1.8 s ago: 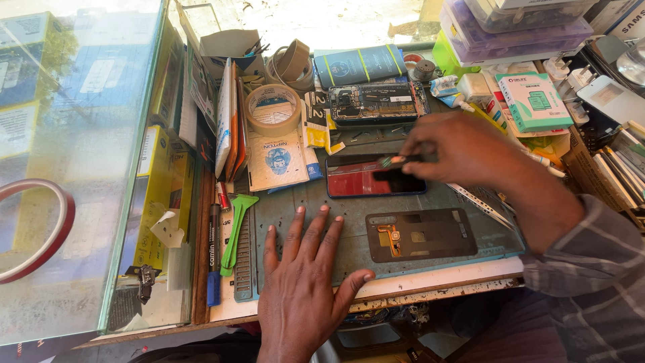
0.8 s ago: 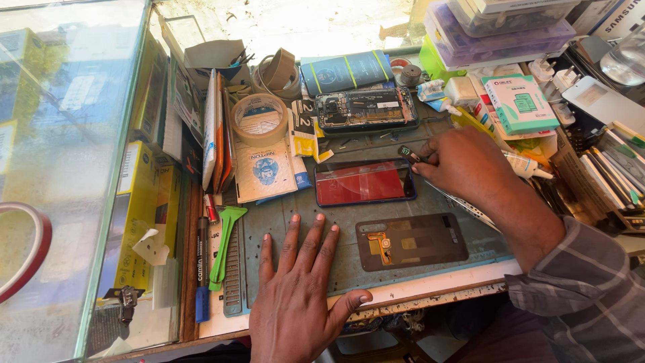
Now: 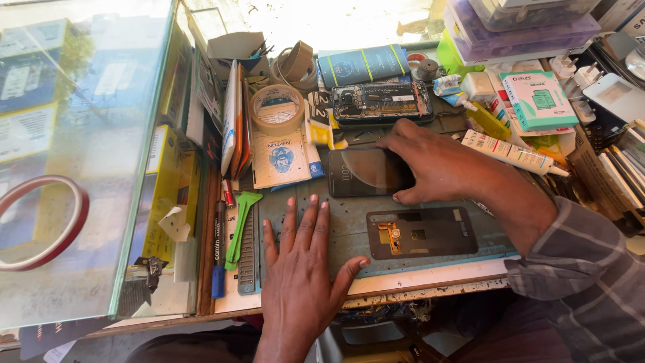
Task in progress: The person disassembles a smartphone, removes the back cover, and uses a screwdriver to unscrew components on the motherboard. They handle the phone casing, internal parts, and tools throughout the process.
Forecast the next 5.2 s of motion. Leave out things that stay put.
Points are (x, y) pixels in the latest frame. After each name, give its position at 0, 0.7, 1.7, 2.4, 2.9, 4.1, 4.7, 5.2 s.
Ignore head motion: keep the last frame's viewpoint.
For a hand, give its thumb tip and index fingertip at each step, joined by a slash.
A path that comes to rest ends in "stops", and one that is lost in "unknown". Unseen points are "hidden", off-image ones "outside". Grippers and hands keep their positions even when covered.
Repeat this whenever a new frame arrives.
blue smartphone with open back: (375, 172) (449, 138) (474, 148) (490, 181) (494, 185) (433, 202) (410, 219) (413, 234)
dark display panel with orange flex cable: (421, 233) (421, 233) (421, 233) (428, 227) (428, 222) (375, 145) (378, 165) (377, 177)
left hand: (366, 257)/(318, 203) (383, 263)/(328, 193) (390, 257)/(371, 205) (396, 252)/(375, 199) (395, 244)/(379, 193) (354, 169)/(336, 153) (363, 173)/(339, 169) (360, 195)/(332, 160)
right hand: (398, 202)/(378, 141) (461, 183)/(474, 112) (488, 194)/(509, 120) (504, 227)/(523, 160) (503, 227)/(526, 162) (456, 230)/(456, 179) (448, 230)/(439, 214) (454, 262)/(444, 247)

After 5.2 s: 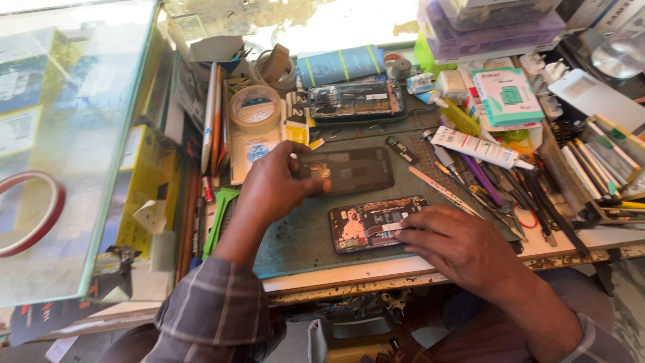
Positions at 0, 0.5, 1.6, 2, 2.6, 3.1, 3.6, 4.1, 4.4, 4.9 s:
small black phone component with green mark: (401, 150) (401, 150) (401, 150) (401, 150) (401, 150) (390, 145) (359, 185) (366, 171) (362, 166) (363, 157)
silver precision screwdriver: (445, 159) (445, 159) (445, 159) (445, 159) (415, 135) (392, 140) (341, 197) (363, 175) (377, 164) (369, 153)
left hand: (327, 188)/(302, 156) (327, 213)/(312, 166) (320, 204)/(308, 162) (317, 223)/(312, 200) (324, 230)/(317, 216) (325, 235)/(316, 213) (320, 231)/(314, 213) (329, 189)/(327, 170) (363, 184)/(351, 157) (357, 156)/(349, 160)
right hand: (413, 249)/(403, 235) (423, 247)/(413, 230) (431, 165)/(430, 155) (457, 152)/(459, 143) (436, 151)/(438, 133) (397, 159)/(412, 151) (384, 202)/(376, 175) (387, 182)/(383, 160) (384, 175)/(376, 160) (385, 170)/(377, 152)

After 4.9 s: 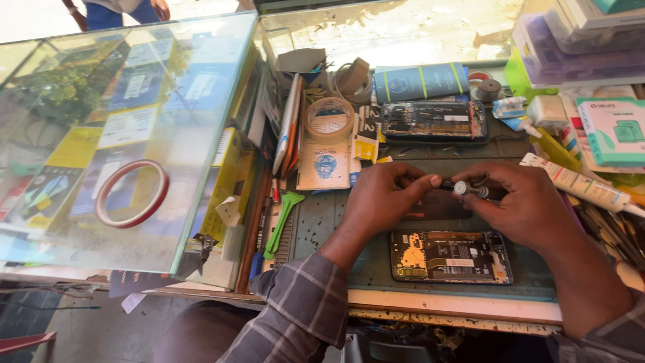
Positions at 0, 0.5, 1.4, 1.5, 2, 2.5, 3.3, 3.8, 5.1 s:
blue smartphone with open back: (450, 257) (450, 257) (450, 257) (450, 257) (450, 257) (450, 257) (450, 257) (450, 257) (477, 257)
dark display panel with orange flex cable: (439, 204) (439, 204) (439, 204) (439, 204) (439, 204) (439, 204) (444, 191) (434, 196) (423, 202)
small black phone component with green mark: (446, 184) (471, 168) (477, 171) (461, 175) (452, 188) (444, 190) (457, 182) (460, 179) (511, 256)
silver precision screwdriver: (474, 190) (494, 174) (518, 177) (504, 180) (486, 187) (492, 190) (506, 184) (511, 183) (552, 238)
left hand: (439, 181)/(426, 183) (433, 179)/(420, 166) (432, 180)/(429, 176) (438, 181)/(432, 178) (445, 189)/(445, 190) (441, 199)/(436, 195) (437, 195)/(433, 188) (436, 220)/(418, 185) (488, 290)/(488, 253)
right hand: (465, 199)/(459, 178) (489, 182)/(490, 164) (496, 181)/(501, 169) (483, 183)/(487, 171) (468, 196)/(469, 182) (468, 199)/(473, 183) (475, 192)/(482, 178) (478, 188)/(484, 174) (522, 251)/(518, 234)

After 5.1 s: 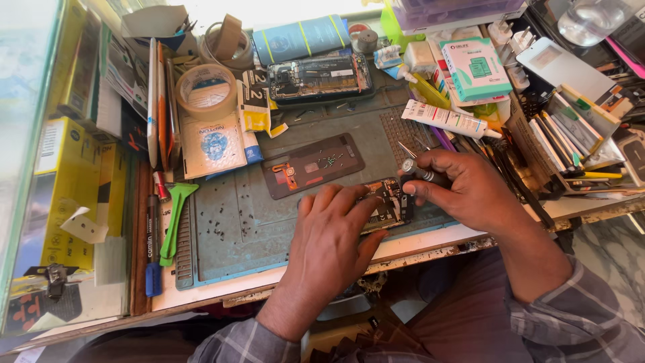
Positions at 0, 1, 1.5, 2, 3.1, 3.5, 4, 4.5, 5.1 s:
blue smartphone with open back: (371, 207) (353, 204) stops
silver precision screwdriver: (420, 172) (413, 173) (408, 173) (412, 171) (416, 185) (409, 180) (407, 177) (408, 182) (408, 188)
left hand: (383, 236)/(377, 201) (394, 249)/(380, 203) (395, 248)/(381, 203) (395, 248)/(382, 203) (395, 258)/(390, 214) (390, 242)/(382, 209) stops
right hand: (409, 190)/(404, 176) (400, 188)/(400, 174) (394, 188)/(394, 176) (397, 187)/(393, 174) (397, 209)/(403, 174) (394, 214)/(388, 174) (397, 207)/(391, 171) (393, 212)/(386, 170) (399, 210)/(383, 169)

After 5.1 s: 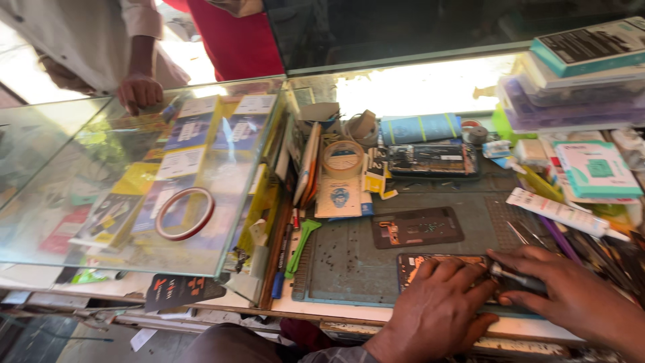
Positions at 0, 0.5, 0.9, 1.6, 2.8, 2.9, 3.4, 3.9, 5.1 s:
silver precision screwdriver: (514, 277) (515, 279) (531, 266) (530, 283) (530, 282) (528, 278) (546, 307) (568, 308) (503, 216)
left hand: (493, 325)/(489, 288) (490, 325)/(486, 291) (489, 309)/(486, 272) (504, 322)/(504, 279) (502, 319)/(502, 280) (502, 319)/(502, 278) (505, 317)/(505, 277) (516, 325)/(523, 289) (484, 342)/(472, 277)
right hand: (502, 297)/(487, 253) (502, 298)/(491, 256) (512, 278)/(506, 250) (522, 296)/(508, 263) (518, 299)/(503, 261) (516, 299)/(506, 263) (535, 316)/(534, 298) (538, 314)/(550, 298) (487, 230)/(503, 223)

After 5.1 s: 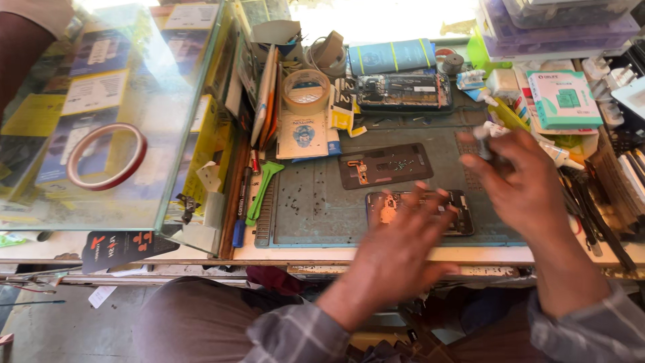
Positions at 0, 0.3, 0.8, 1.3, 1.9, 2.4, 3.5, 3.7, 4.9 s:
silver precision screwdriver: (484, 144) (458, 134) (453, 138) (453, 153) (444, 162) (444, 163) (434, 174) (430, 188) (417, 209)
left hand: (458, 270)/(450, 209) (395, 223)/(384, 192) (396, 223)/(384, 195) (400, 207)/(389, 182) (405, 198)/(397, 188) (404, 197)/(401, 191) (392, 227)/(383, 201) stops
right hand: (467, 160)/(483, 152) (445, 144)/(460, 125) (442, 150)/(464, 107) (449, 161)/(470, 117) (441, 170)/(459, 127) (440, 174)/(456, 131) (422, 188)/(433, 143) (421, 204)/(425, 158) (413, 228)/(408, 189)

